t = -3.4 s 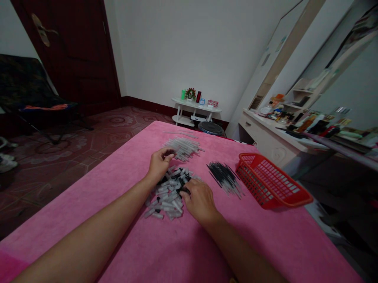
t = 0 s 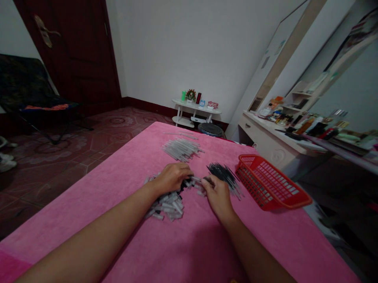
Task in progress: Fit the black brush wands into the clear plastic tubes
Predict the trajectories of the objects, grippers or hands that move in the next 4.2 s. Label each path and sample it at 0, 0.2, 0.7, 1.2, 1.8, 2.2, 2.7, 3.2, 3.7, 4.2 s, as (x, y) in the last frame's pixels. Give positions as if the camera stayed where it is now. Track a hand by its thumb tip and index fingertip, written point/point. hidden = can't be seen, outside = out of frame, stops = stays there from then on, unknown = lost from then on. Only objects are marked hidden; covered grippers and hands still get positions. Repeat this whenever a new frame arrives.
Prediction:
clear plastic tube: (187, 176) (187, 176) (187, 176) (186, 176) (184, 166) (179, 157) (182, 161) (186, 164) (188, 166) (190, 170)
left hand: (188, 176)/(195, 177) (188, 176)/(194, 177) (188, 176)/(194, 177) (188, 176)/(194, 178) (185, 168)/(190, 166) (183, 155)/(178, 146) (186, 158)/(181, 154) (187, 160)/(179, 157) (190, 162)/(184, 161) (191, 166)/(183, 165)
right hand: (203, 179)/(202, 185) (202, 181)/(203, 183) (202, 180)/(203, 191) (202, 180)/(204, 191) (198, 192)/(200, 190) (201, 182)/(201, 178) (207, 175)/(208, 175) (207, 175)/(208, 175) (206, 176)/(209, 176) (207, 179)/(210, 182)

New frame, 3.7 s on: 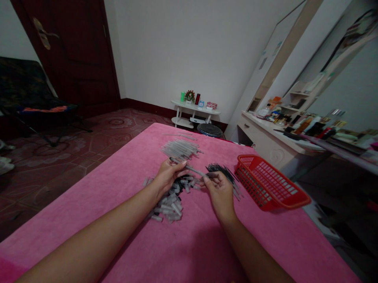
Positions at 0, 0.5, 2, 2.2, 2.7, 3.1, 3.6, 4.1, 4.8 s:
clear plastic tube: (187, 167) (189, 171) (269, 176) (271, 179) (276, 188) (276, 188) (276, 188) hidden hidden
pile of clear and black caps: (169, 198) (169, 198) (177, 195) (186, 195) (199, 192) (192, 191) stops
small bunch of clear tubes: hidden hidden hidden hidden hidden (177, 153) (174, 165) (176, 165) (172, 164)
left hand: (188, 163)/(183, 162) (190, 167)/(181, 166) (158, 232)/(167, 184) (182, 229)/(187, 186) (204, 222)/(206, 184) (173, 156)/(177, 151) (168, 168)/(173, 164) (168, 167)/(172, 166) (166, 164)/(169, 160)
right hand: (204, 177)/(208, 177) (205, 179)/(209, 183) (261, 171)/(262, 174) (252, 166)/(249, 167) (208, 179)/(204, 176) (208, 179)/(203, 179) (207, 180)/(202, 181) (207, 177)/(203, 177) (155, 203)/(153, 196)

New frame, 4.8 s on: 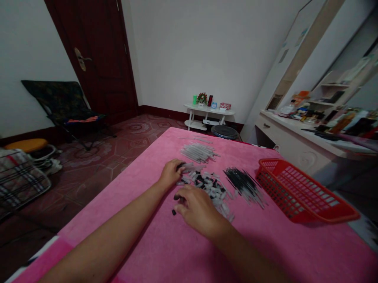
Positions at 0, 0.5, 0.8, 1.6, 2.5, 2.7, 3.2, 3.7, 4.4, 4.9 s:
clear plastic tube: hidden hidden hidden hidden (191, 171) (191, 172) (191, 171) (180, 162) (190, 173) (196, 178)
small black tip: (174, 212) (188, 200) (200, 192) hidden hidden hidden hidden hidden hidden hidden
left hand: (184, 168)/(187, 164) (186, 170)/(189, 170) (186, 170)/(190, 170) (187, 170)/(192, 168) (187, 174)/(197, 170) (189, 176)/(198, 172) (194, 175)/(200, 173) (185, 164)/(189, 161) (193, 175)/(199, 172) (196, 180)/(203, 177)
right hand: (177, 205)/(174, 199) (192, 203)/(184, 200) (205, 197)/(196, 194) (240, 193)/(241, 193) (221, 182)/(217, 182) (222, 182)/(217, 182) (225, 173)/(225, 169) (227, 186)/(223, 184) (222, 184)/(219, 183) (216, 184)/(210, 179)

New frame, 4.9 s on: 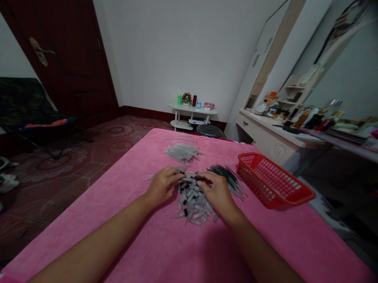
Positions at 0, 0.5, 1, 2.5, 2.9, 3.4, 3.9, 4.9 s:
clear plastic tube: (180, 178) (180, 179) (180, 179) (182, 181) (182, 181) (182, 181) (182, 182) (168, 166)
left hand: (179, 181)/(186, 177) (178, 181)/(186, 177) (178, 181)/(186, 177) (180, 183)/(188, 180) (180, 183)/(187, 181) (181, 184)/(189, 182) (181, 185)/(189, 184) (171, 165)/(169, 165)
right hand: (199, 182)/(193, 178) (199, 182)/(197, 178) (197, 183)/(195, 179) (196, 183)/(196, 184) (196, 181)/(198, 190) (195, 181)/(199, 190) (196, 181)/(199, 191) (192, 188)/(190, 186)

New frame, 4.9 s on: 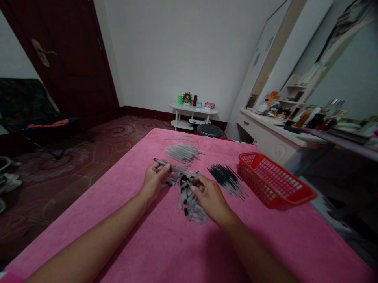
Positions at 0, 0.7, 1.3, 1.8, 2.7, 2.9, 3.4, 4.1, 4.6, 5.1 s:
clear plastic tube: (169, 166) (175, 172) (180, 176) (197, 168) (272, 183) stops
clear plastic tube: hidden hidden hidden hidden hidden hidden (174, 170) (176, 171) (178, 172) (164, 164)
thin black wand: hidden hidden hidden hidden hidden hidden (210, 177) (204, 179) (198, 174) hidden
left hand: (171, 164)/(169, 164) (177, 168)/(173, 170) (181, 176)/(176, 176) (180, 171)/(179, 173) (168, 174)/(170, 173) (170, 172)/(171, 171) (172, 172)/(174, 171) (175, 175)/(179, 173) (178, 175)/(181, 174) (167, 165)/(167, 163)
right hand: (193, 188)/(190, 186) (196, 184)/(192, 183) (199, 187)/(194, 186) (210, 178)/(209, 181) (234, 179)/(233, 178) (226, 189)/(227, 187) (223, 182)/(218, 180) (219, 181)/(215, 181) (206, 178)/(205, 174) (194, 194)/(191, 194)

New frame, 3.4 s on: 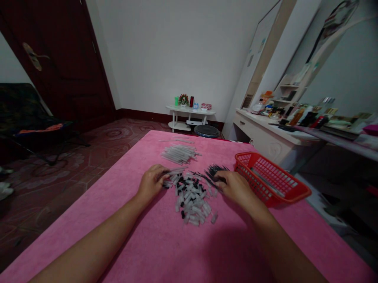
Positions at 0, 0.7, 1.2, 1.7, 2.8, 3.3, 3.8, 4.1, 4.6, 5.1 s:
clear plastic tube: (170, 172) (172, 173) (174, 175) (160, 166) (177, 180) (179, 183) stops
thin black wand: (206, 178) (201, 180) (195, 175) hidden hidden hidden hidden hidden hidden hidden
left hand: (169, 175)/(171, 173) (172, 178)/(175, 175) (174, 177)/(177, 176) (162, 167)/(163, 165) (178, 182)/(181, 179) (180, 185)/(182, 182) stops
right hand: (219, 183)/(215, 180) (215, 182)/(211, 182) (202, 180)/(201, 175) (191, 196)/(187, 196) (195, 184)/(193, 180) (195, 186)/(191, 182) (195, 187)/(194, 189) (196, 183)/(197, 190) stops

